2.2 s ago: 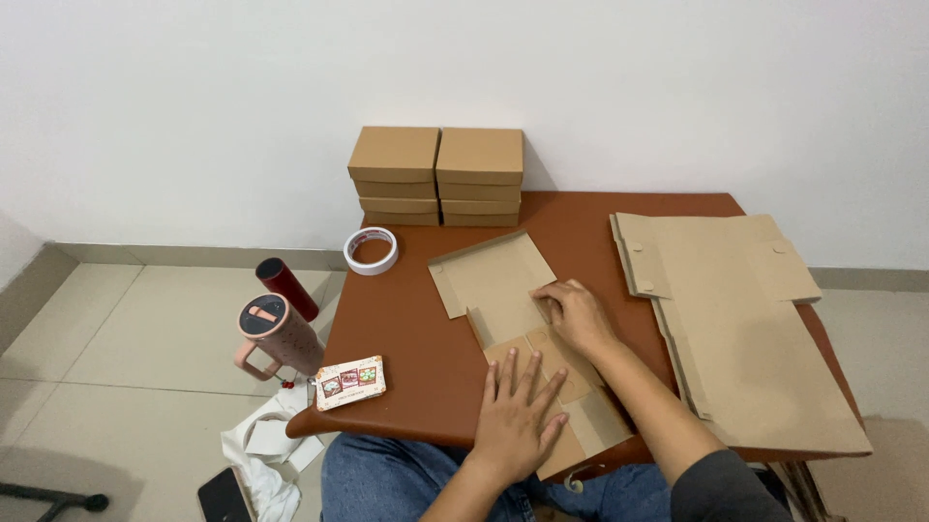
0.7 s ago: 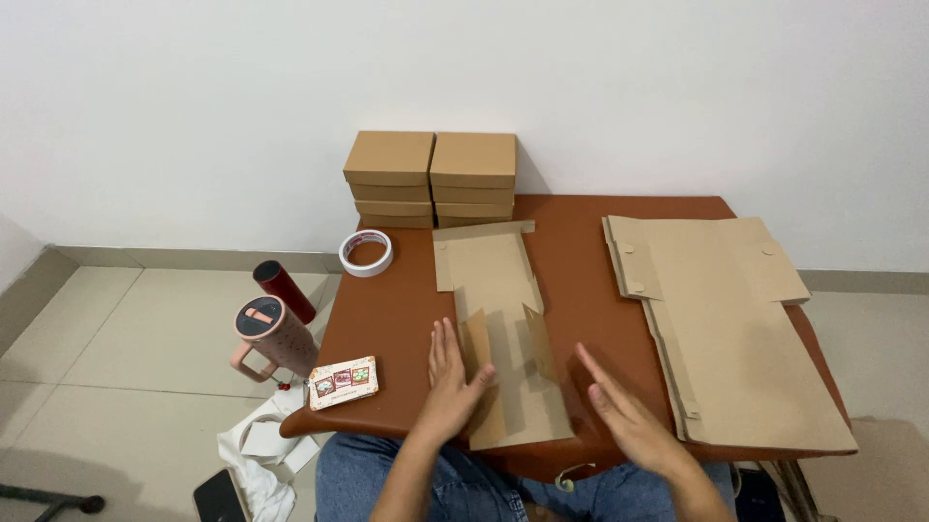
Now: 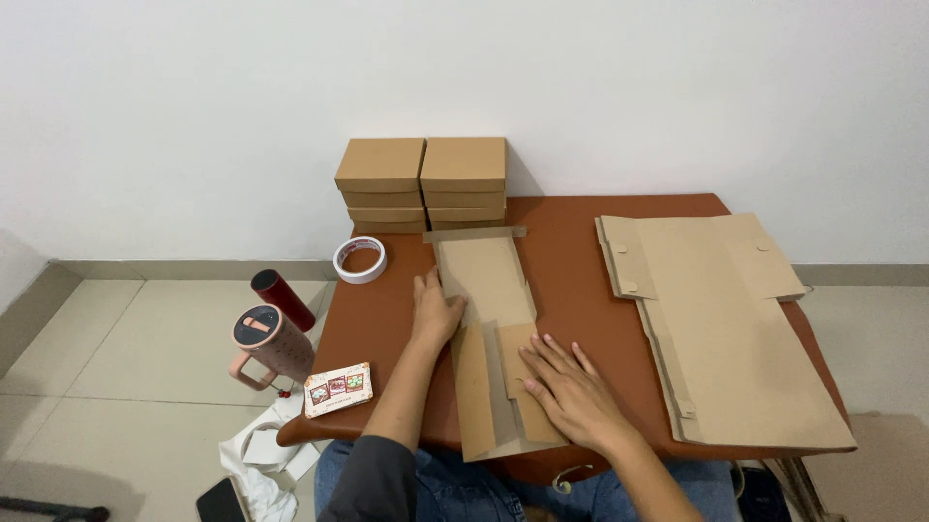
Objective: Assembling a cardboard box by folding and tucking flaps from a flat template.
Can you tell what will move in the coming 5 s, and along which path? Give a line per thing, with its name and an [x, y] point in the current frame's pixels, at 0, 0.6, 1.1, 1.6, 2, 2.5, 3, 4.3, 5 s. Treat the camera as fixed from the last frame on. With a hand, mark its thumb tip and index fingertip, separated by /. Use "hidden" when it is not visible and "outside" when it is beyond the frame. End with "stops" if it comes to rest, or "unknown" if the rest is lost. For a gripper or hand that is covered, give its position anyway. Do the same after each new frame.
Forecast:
brown cardboard box template with hinged lid: [493, 336] [497, 346] [508, 350] [510, 322] [505, 318] [508, 321] [504, 323] [497, 325] [496, 322]
left hand: [460, 300]/[432, 268] [464, 283]/[454, 264] [444, 302]/[441, 276] [432, 346]/[406, 330] [530, 363]/[520, 327] [535, 364]/[539, 360] [560, 382]/[560, 380] [559, 385]/[557, 390] [557, 388]/[557, 390]
right hand: [526, 380]/[526, 351] [533, 396]/[529, 369] [614, 424]/[620, 401] [627, 307]/[628, 279] [613, 389]/[620, 351] [624, 389]/[631, 375] [599, 385]/[593, 367] [579, 387]/[572, 375] [583, 373]/[578, 380]

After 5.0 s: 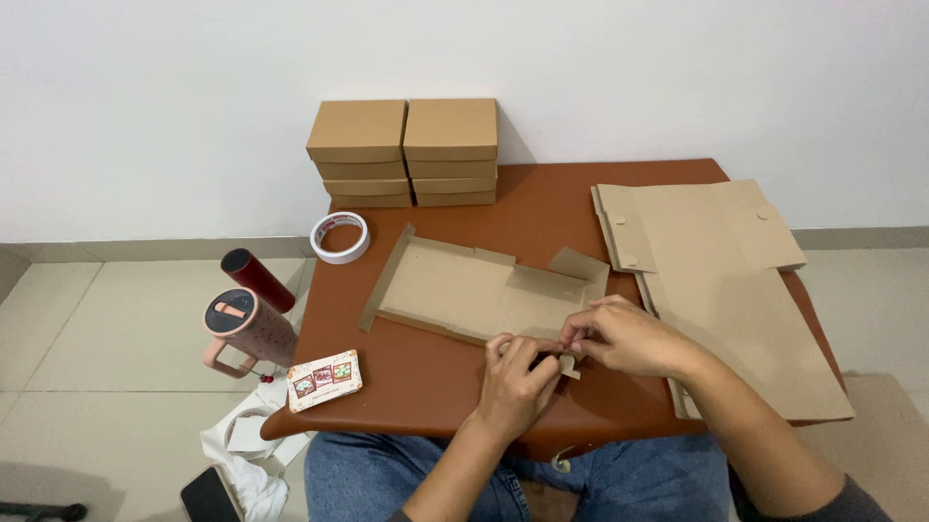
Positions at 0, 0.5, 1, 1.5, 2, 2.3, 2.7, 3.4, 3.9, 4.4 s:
brown cardboard box template with hinged lid: [491, 297] [488, 298] [485, 299] [491, 296] [494, 291] [494, 291] [493, 292] [524, 325] [493, 313] [493, 316]
left hand: [556, 363]/[556, 366] [556, 360]/[554, 364] [551, 363]/[550, 364] [550, 360]/[549, 361] [553, 350]/[546, 364] [555, 370]/[554, 345] [558, 365]/[547, 365] [455, 375]/[469, 364] [502, 419]/[503, 404] [481, 437]/[476, 438]
right hand: [581, 347]/[575, 354] [578, 355]/[576, 354] [583, 362]/[566, 357] [577, 360]/[565, 355] [566, 350]/[572, 352] [576, 343]/[573, 349] [578, 331]/[565, 336] [576, 427]/[573, 428] [543, 386]/[498, 369] [540, 391]/[531, 391]

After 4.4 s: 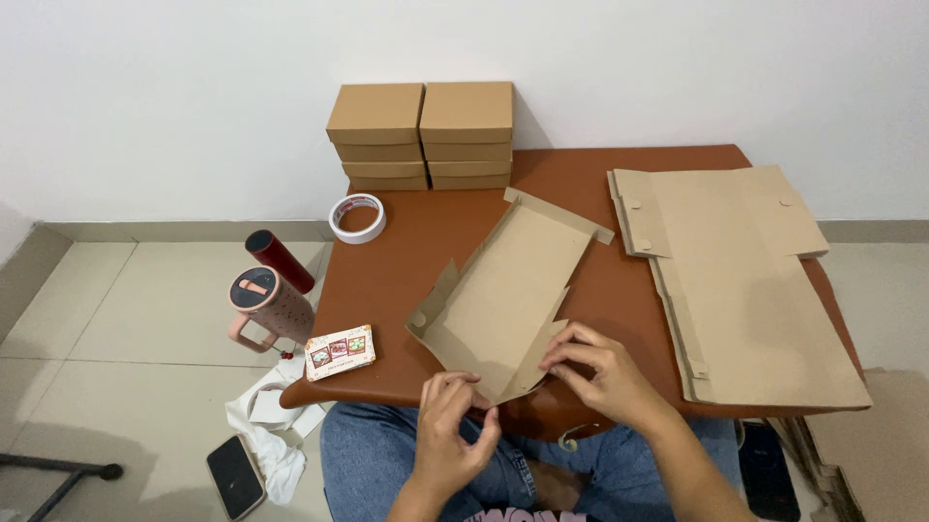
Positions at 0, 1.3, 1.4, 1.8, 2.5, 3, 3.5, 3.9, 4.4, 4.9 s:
brown cardboard box template with hinged lid: [507, 297] [508, 288] [509, 286] [507, 286] [508, 286] [507, 289] [509, 287] [510, 289] [510, 290] [537, 301]
left hand: [492, 415]/[487, 415] [486, 365]/[482, 370] [485, 364]/[482, 370] [481, 361]/[480, 369] [479, 360]/[479, 367] [484, 361]/[483, 367] [481, 362]/[481, 366] [495, 364]/[495, 367] [492, 396]/[488, 379] [485, 401]/[493, 377]
right hand: [552, 372]/[543, 371] [513, 383]/[512, 382] [512, 383]/[510, 382] [510, 380]/[510, 383] [511, 382]/[508, 386] [511, 378]/[511, 386] [504, 382]/[517, 387] [511, 383]/[514, 382] [511, 380]/[506, 378] [495, 376]/[502, 384]

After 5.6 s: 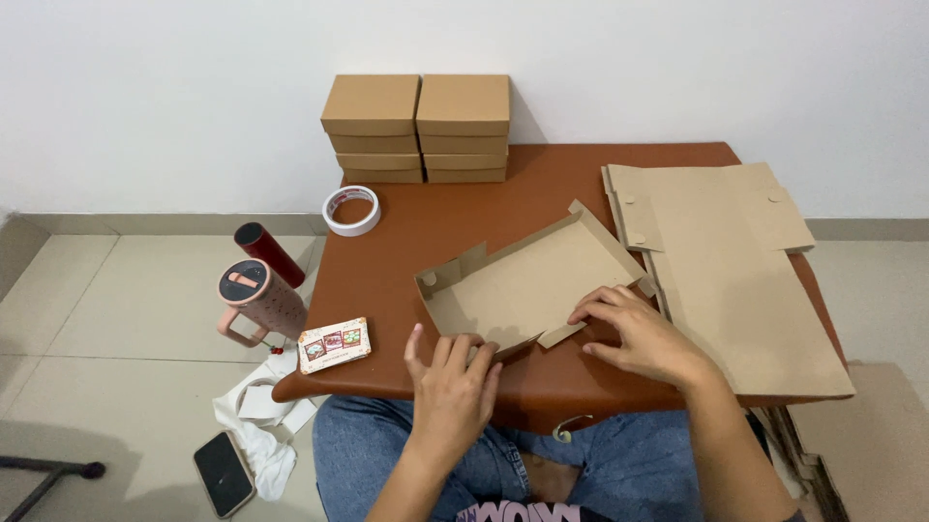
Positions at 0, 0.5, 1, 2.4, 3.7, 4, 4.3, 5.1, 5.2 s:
brown cardboard box template with hinged lid: [528, 286] [528, 291] [522, 290] [541, 316] [527, 288] [545, 298] [536, 295] stops
left hand: [492, 364]/[493, 345] [497, 341]/[501, 336] [484, 363]/[493, 361] [504, 283]/[504, 247] [508, 374]/[516, 364] [514, 367]/[518, 359] [512, 363]/[518, 353] [515, 360]/[517, 368] [514, 360]/[515, 370]
right hand: [588, 348]/[574, 325] [564, 327]/[565, 331] [564, 327]/[565, 326] [574, 367]/[571, 362] [547, 349]/[541, 347] [543, 353]/[533, 347] [536, 344]/[534, 345] [531, 339]/[523, 344] [530, 338]/[522, 344]

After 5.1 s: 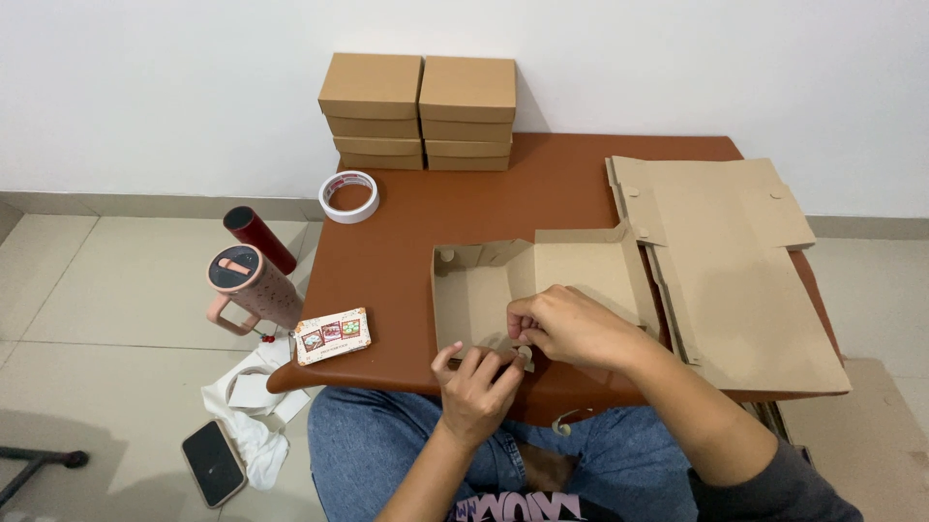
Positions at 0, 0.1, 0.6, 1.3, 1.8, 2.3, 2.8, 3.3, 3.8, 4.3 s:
brown cardboard box template with hinged lid: [533, 293] [532, 293] [533, 293] [533, 291] [532, 290] [528, 274] [538, 275] [511, 269] [504, 277] [499, 292]
left hand: [515, 355]/[517, 364] [514, 355]/[515, 366] [510, 354]/[514, 364] [513, 363]/[513, 350] [516, 359]/[504, 351] [520, 340]/[519, 338] [466, 367]/[482, 356] [505, 349]/[510, 326] [494, 345]/[499, 320] [490, 345]/[491, 345]
right hand: [532, 334]/[524, 340] [532, 333]/[523, 340] [528, 334]/[520, 343] [535, 340]/[509, 332] [532, 334]/[506, 335] [541, 348]/[529, 325] [604, 293]/[587, 285] [566, 345]/[549, 339] [527, 350]/[519, 346] [533, 357]/[532, 358]

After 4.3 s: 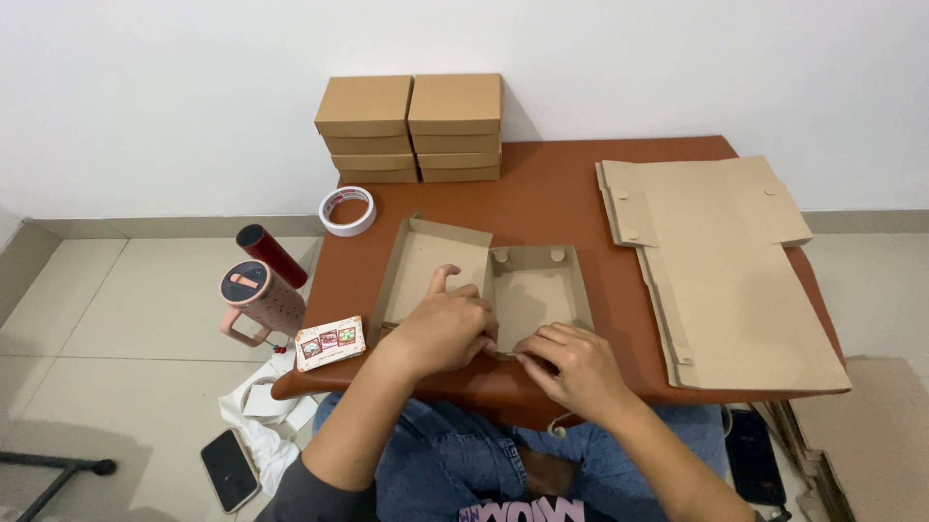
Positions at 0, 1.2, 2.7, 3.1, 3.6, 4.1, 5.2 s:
brown cardboard box template with hinged lid: [491, 293] [489, 286] [487, 288] [486, 286] [501, 267] [497, 276] [501, 279]
left hand: [484, 346]/[485, 345] [496, 326]/[493, 333] [502, 331]/[494, 329] [502, 333]/[498, 332] [488, 333]/[498, 318] [493, 338]/[505, 320] [509, 346]/[518, 315]
right hand: [525, 356]/[525, 357] [516, 348]/[517, 361] [511, 342]/[516, 359] [513, 343]/[516, 356] [528, 321]/[518, 316] [508, 322]/[500, 316] [545, 333]/[533, 323]

